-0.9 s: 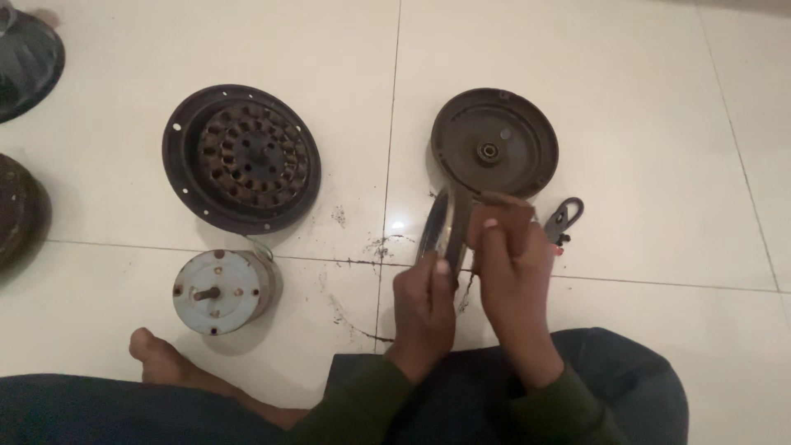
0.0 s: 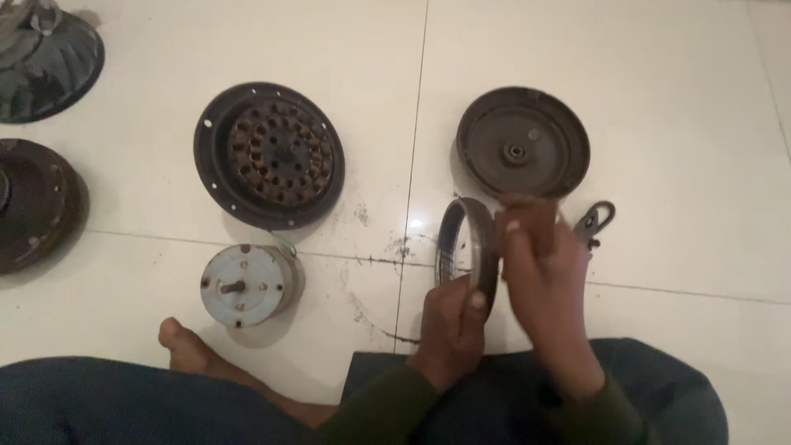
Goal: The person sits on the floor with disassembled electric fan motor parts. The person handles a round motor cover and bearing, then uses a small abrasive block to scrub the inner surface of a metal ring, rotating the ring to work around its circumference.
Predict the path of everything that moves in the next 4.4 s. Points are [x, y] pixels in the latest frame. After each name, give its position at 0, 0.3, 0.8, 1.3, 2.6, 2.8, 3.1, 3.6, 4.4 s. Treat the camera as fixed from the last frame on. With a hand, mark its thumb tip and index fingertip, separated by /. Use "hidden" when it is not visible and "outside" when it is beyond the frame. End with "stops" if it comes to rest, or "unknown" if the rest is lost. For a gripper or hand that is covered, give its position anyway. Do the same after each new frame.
metal ring: [468, 257] [462, 248] [460, 257] [444, 262] [449, 271] [455, 276] [462, 272] [428, 260] [434, 256]
brown abrasive block: [528, 224] [520, 264] [523, 255] [497, 241] [494, 281] [505, 230] [539, 252] [508, 255] [488, 262]
left hand: [476, 285]/[480, 309] [477, 263]/[489, 298] [484, 273]/[490, 297] [464, 301]/[471, 302] [437, 273]/[467, 294] [471, 302]/[468, 322] [501, 286]/[496, 287] [491, 308]/[467, 302] [485, 294]/[475, 294]
right hand: [519, 242]/[503, 232] [508, 258]/[490, 257] [506, 248]/[493, 230] [489, 243]/[477, 237] [488, 263]/[477, 250] [501, 236]/[491, 231] [523, 245]/[509, 234] [493, 256]/[485, 241] [479, 249]/[476, 230]

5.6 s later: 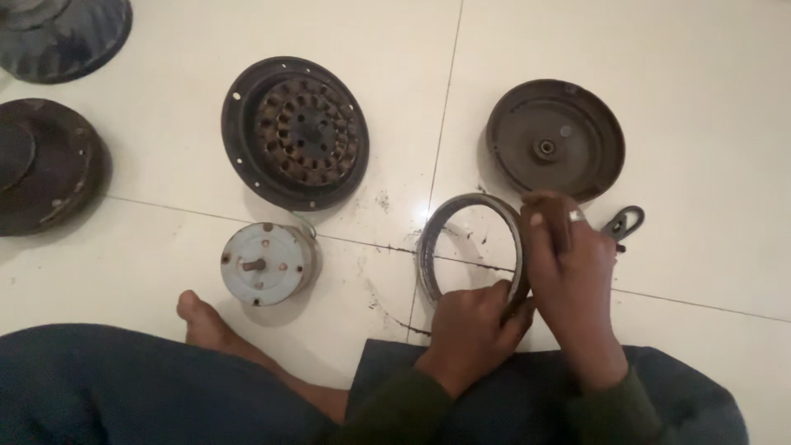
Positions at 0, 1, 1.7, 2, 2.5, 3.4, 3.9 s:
metal ring: [473, 253] [468, 255] [468, 240] [466, 243] [458, 239] [450, 245] [449, 245]
brown abrasive block: [548, 222] [537, 234] [563, 241] [559, 239] [530, 238] [509, 209] [457, 207]
left hand: [529, 307]/[510, 305] [525, 314]/[507, 299] [526, 275]/[514, 277] [525, 280]/[507, 261] [489, 296]/[480, 281] [471, 278]/[458, 257] [397, 244]/[402, 211]
right hand: [538, 234]/[530, 222] [535, 237]/[524, 228] [555, 234]/[539, 223] [553, 225]/[544, 220] [523, 238]/[521, 229] [507, 217]/[521, 206] [459, 214]/[465, 196]

